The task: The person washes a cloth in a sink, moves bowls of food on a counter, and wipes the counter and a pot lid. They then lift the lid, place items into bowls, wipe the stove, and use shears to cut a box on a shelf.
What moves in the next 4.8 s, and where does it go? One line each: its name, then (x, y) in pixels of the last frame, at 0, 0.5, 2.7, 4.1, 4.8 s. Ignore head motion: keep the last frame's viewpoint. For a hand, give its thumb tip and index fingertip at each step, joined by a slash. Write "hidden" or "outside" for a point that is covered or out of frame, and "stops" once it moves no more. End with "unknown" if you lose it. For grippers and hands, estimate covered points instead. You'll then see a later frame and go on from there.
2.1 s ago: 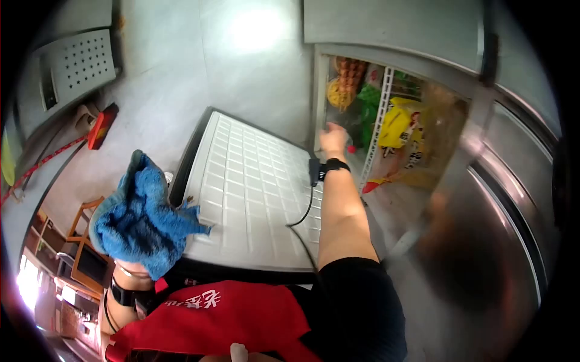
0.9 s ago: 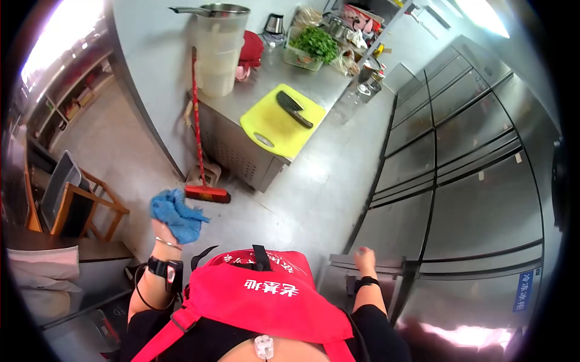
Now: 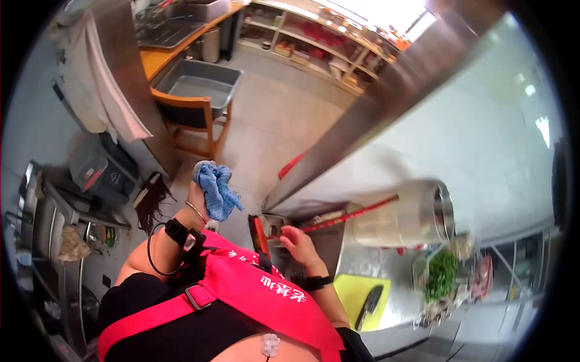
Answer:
blue cloth: (216, 189) (172, 113) (41, 291) (43, 240) (43, 245)
left hand: (204, 162)/(216, 169) (165, 95)/(167, 103) (38, 295)/(38, 289) (37, 242)/(42, 234) (38, 251)/(44, 242)
right hand: (283, 236)/(285, 226) (241, 158)/(241, 150) (32, 235)/(29, 231) (38, 227)/(39, 235) (38, 238)/(40, 241)

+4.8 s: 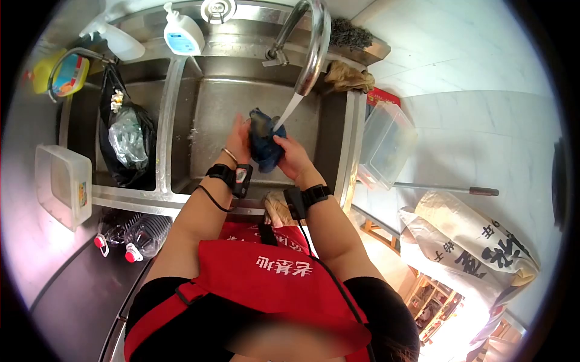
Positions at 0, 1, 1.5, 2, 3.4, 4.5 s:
blue cloth: (265, 140) (260, 129) (276, 133) (264, 131) (280, 156) (257, 140)
left hand: (239, 111)/(260, 115) (235, 121)/(273, 124) (221, 118)/(260, 115) (231, 114)/(263, 112) (285, 153)/(278, 149) (219, 115)/(220, 120)
right hand: (277, 133)/(269, 129) (259, 131)/(263, 127) (283, 125)/(277, 126) (263, 135)/(264, 126) (285, 133)/(264, 135) (287, 129)/(280, 128)

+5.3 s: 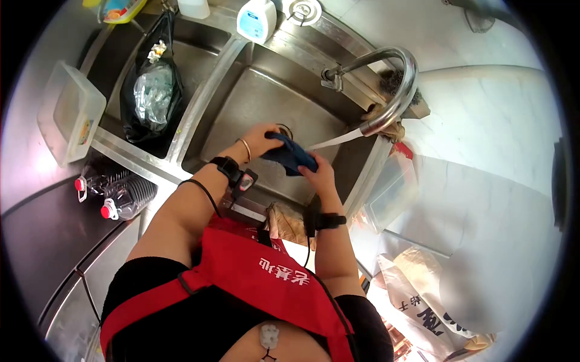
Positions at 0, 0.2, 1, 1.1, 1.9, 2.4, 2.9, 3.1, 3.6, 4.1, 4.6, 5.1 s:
blue cloth: (290, 154) (293, 145) (293, 163) (292, 167) (305, 159) hidden hidden hidden (250, 167) (219, 39) (161, 148) (188, 140)
left hand: (282, 142)/(278, 137) (281, 129)/(277, 127) (289, 135)/(301, 152) (291, 134)/(297, 146) (298, 162)/(303, 157) (306, 178)/(296, 177) (303, 156)/(293, 167) (290, 146)/(285, 164) (234, 126)/(247, 146) (146, 153)/(154, 156) (130, 164)/(137, 167) (119, 176)/(126, 178)
right hand: (304, 162)/(310, 149) (302, 157)/(303, 153) (304, 156)/(298, 147) (304, 160)/(297, 151) (330, 154)/(302, 141) (311, 151)/(288, 151) (296, 154)/(278, 155) (288, 152)/(274, 154) (250, 157)/(253, 155) (220, 50)/(230, 39) (174, 151)/(163, 141) (192, 149)/(188, 136)

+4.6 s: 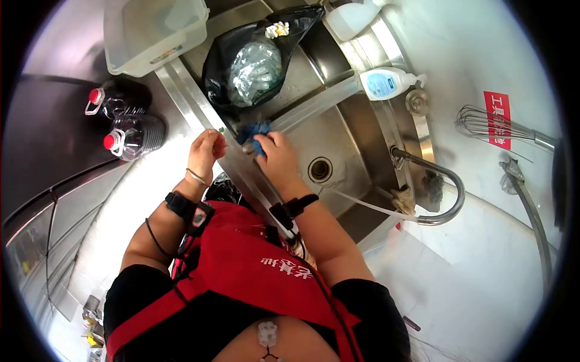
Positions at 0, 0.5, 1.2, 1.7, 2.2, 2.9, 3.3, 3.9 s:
blue cloth: (256, 136) (287, 152) (188, 127) (282, 210) (353, 208) (359, 211) (364, 217) (369, 216)
left hand: (213, 130)/(221, 138) (190, 132)/(198, 140) (168, 140)/(175, 146) (218, 131)/(223, 139) (272, 140)/(273, 147) (336, 186)/(335, 188) (360, 193)/(349, 183) (351, 190)/(342, 185)
right hand: (268, 147)/(265, 132) (294, 160)/(296, 147) (217, 149)/(210, 134) (295, 217)/(293, 211) (352, 204)/(345, 201) (357, 202)/(348, 196) (347, 206)/(344, 203) (357, 199)/(354, 198)

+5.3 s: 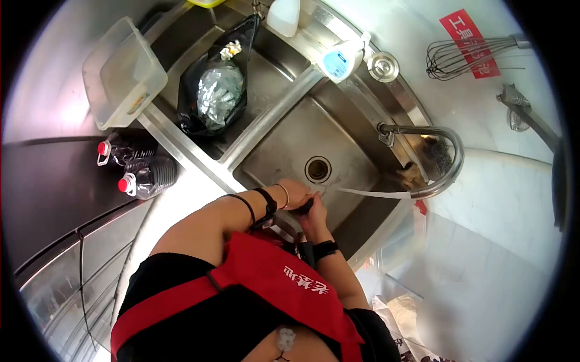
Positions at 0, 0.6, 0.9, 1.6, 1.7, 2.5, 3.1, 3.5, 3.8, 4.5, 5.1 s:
blue cloth: (304, 205) (329, 209) (369, 260) (402, 263) (393, 259) stops
metal faucet handle: (386, 138) (386, 138) (386, 138) (386, 138) (386, 138) (386, 141) (397, 141) (397, 141) hidden hidden hidden
stained beige rag: (312, 252) (312, 252) (312, 252) (312, 252) (312, 252) (312, 252) (312, 252) (319, 250) (317, 265) (319, 247) hidden
left hand: (307, 196)/(305, 192) (291, 161)/(287, 169) (311, 195)/(304, 199) (311, 188)/(310, 192) (319, 186)/(321, 191) (349, 190)/(350, 191) (316, 228)/(308, 220) (320, 249)/(323, 241) (304, 270)/(309, 269) (340, 235)/(346, 229) (333, 322)/(334, 321)
right hand: (320, 190)/(307, 188) (322, 223)/(330, 213) (363, 254)/(370, 243) (372, 229)/(374, 225) (362, 201)/(358, 198) (383, 148)/(385, 140) (377, 175)/(378, 171) (328, 253)/(336, 243) (330, 288)/(338, 279) (329, 306)/(335, 302) (264, 350)/(260, 347)

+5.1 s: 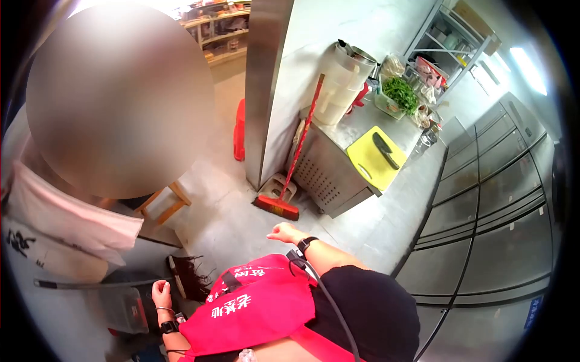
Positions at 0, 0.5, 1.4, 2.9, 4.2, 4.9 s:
left hand: (167, 281)/(165, 281) (162, 177)/(162, 177) (146, 109)/(146, 111) (145, 53)/(145, 54) (141, 35)/(143, 36) (136, 40)/(138, 40)
right hand: (267, 236)/(273, 235) (248, 180)/(251, 178) (186, 77)/(187, 80) (187, 41)/(187, 43) (161, 29)/(161, 31) (166, 25)/(166, 26)

